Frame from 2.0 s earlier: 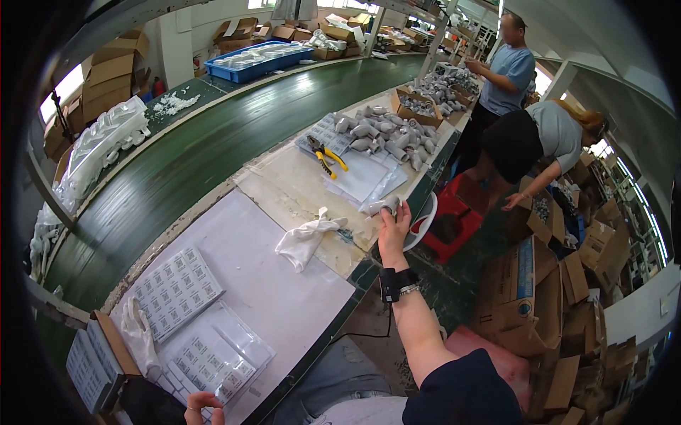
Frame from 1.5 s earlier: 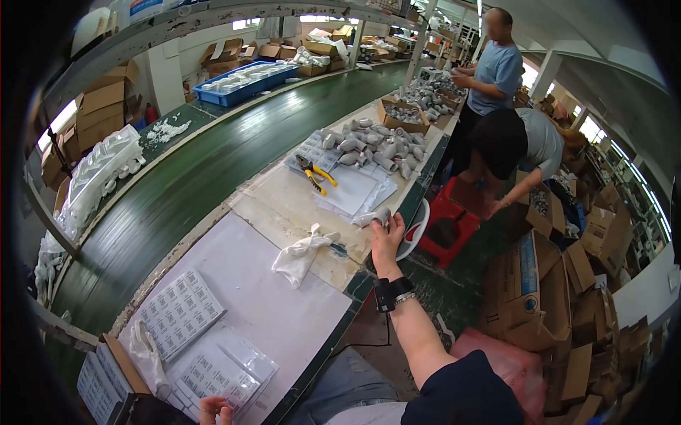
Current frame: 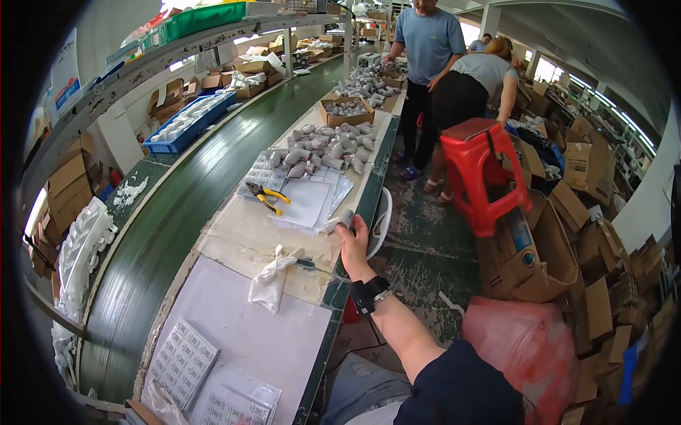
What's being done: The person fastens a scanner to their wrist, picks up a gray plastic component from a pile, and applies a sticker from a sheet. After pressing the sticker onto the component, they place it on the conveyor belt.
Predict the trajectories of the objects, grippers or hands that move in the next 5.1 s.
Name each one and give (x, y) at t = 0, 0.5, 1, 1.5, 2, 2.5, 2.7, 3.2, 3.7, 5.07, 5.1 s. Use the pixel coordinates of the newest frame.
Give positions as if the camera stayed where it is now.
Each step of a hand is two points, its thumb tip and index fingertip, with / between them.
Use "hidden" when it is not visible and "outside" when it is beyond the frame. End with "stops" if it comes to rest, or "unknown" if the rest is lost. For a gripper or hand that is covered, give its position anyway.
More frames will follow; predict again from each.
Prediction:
right hand: (339, 227)/(353, 215) (341, 226)/(355, 215) (346, 224)/(360, 212) (350, 228)/(365, 213) (349, 228)/(371, 212) (360, 208)/(370, 191) (334, 184)/(340, 161) (300, 170)/(291, 159) (298, 172)/(290, 167) (305, 168)/(303, 161) (307, 166)/(304, 159)

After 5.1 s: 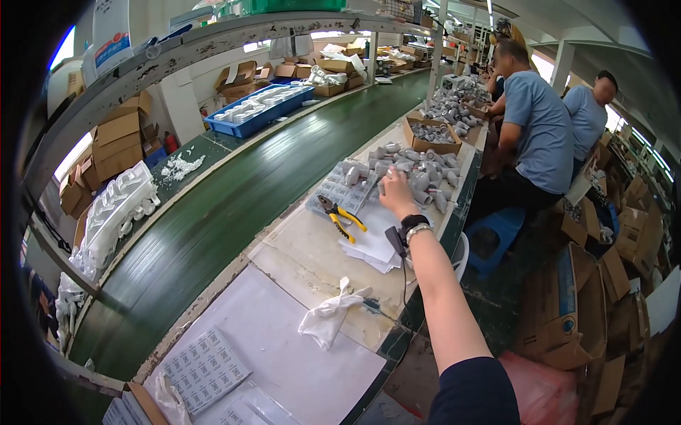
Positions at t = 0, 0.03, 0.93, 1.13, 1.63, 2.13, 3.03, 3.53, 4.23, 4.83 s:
gray plastic component: (424, 274) (424, 274) (424, 274) (424, 274) (424, 274) (424, 274) (444, 260) (448, 250) (442, 225) (434, 186)
pair of gray plastic components: (389, 176) (391, 178) (124, 378) (111, 380) (158, 283) (92, 373) stops
right hand: (385, 191)/(385, 183) (388, 190)/(386, 181) (285, 253)/(242, 264) (237, 270)/(209, 279) (180, 261)/(182, 255) (321, 259)/(318, 250) (442, 270)/(460, 255) (443, 257)/(462, 244) (427, 227)/(447, 215) (444, 224)/(453, 217)

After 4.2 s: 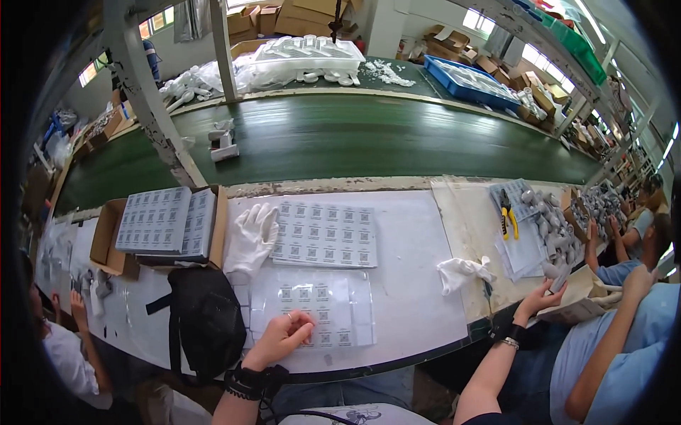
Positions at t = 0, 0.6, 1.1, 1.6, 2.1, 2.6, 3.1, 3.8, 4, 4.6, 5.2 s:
gray plastic component: (557, 275) (573, 247) (585, 222) hidden hidden hidden hidden hidden hidden hidden hidden
gray plastic component: hidden hidden hidden (524, 197) (525, 192) (518, 175) (471, 190) (388, 128) stops
left hand: (309, 329)/(311, 328) (308, 329)/(311, 329) (296, 324)/(299, 325) (294, 323)/(298, 325) (287, 321)/(291, 324) (284, 319)/(289, 319) (297, 322)/(300, 322) (299, 326)/(303, 325) (293, 323)/(299, 324) (285, 318)/(291, 320) (285, 318)/(291, 320)
right hand: (547, 269)/(562, 272) (554, 277)/(561, 278) (541, 260)/(562, 261) (515, 202)/(523, 194) (515, 194)/(519, 192) (527, 183)/(518, 175) (478, 180)/(463, 180) (415, 138)/(413, 134) (509, 164)/(518, 158) (537, 226)/(549, 233) (538, 231)/(548, 236)

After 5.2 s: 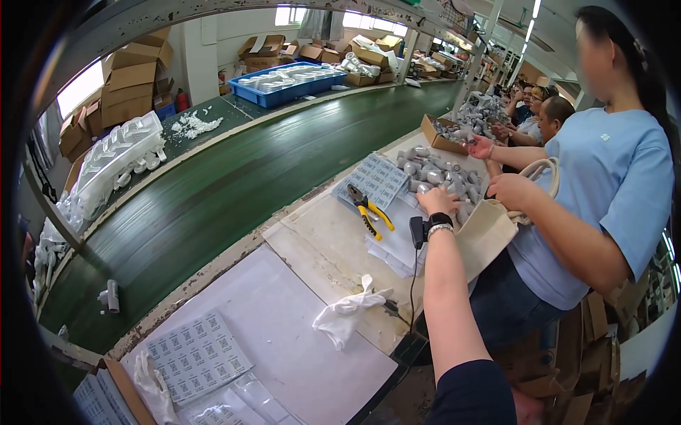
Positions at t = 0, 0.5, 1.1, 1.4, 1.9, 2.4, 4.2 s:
gray plastic component: (428, 191) (408, 160) (231, 275) (232, 324) (237, 334) (236, 342) (100, 340)
gray plastic component: hidden (434, 150) (248, 224) (242, 275) (253, 286) (244, 290) (245, 291)
right hand: (419, 196)/(435, 191) (405, 171)/(420, 160) (264, 262)/(256, 253) (269, 310)/(255, 299) (287, 318)/(263, 304) (280, 329)/(252, 318) (268, 285)/(245, 270)

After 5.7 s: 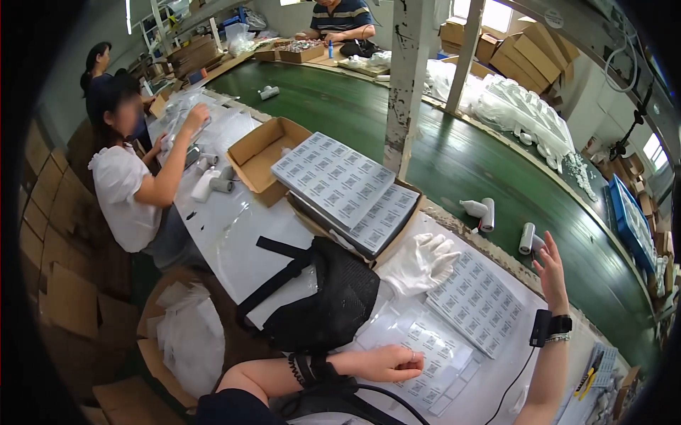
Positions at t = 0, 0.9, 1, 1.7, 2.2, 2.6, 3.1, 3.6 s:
left hand: (417, 376)/(415, 374) (396, 360)/(400, 362) (397, 359)/(399, 362) (395, 353)/(398, 356) (391, 349)/(395, 352) (390, 342)/(391, 346) unknown
right hand: (545, 250)/(546, 236) (590, 342)/(591, 332) (592, 348)/(593, 339) (567, 369)/(571, 361) (599, 367)/(607, 365) (597, 403)/(611, 399) (593, 413)/(606, 403) (589, 413)/(601, 403)

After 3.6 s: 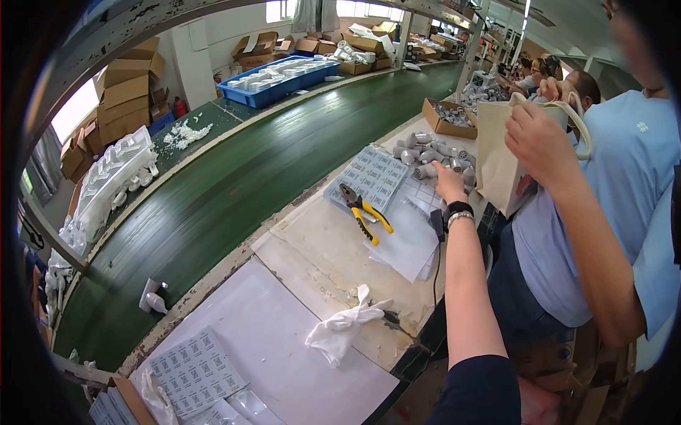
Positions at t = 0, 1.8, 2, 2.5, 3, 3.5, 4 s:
gray plastic component: (429, 170) (306, 386) outside outside outside outside outside
right hand: (441, 184)/(436, 167) (311, 363)/(317, 342) outside/(303, 421) outside outside unknown

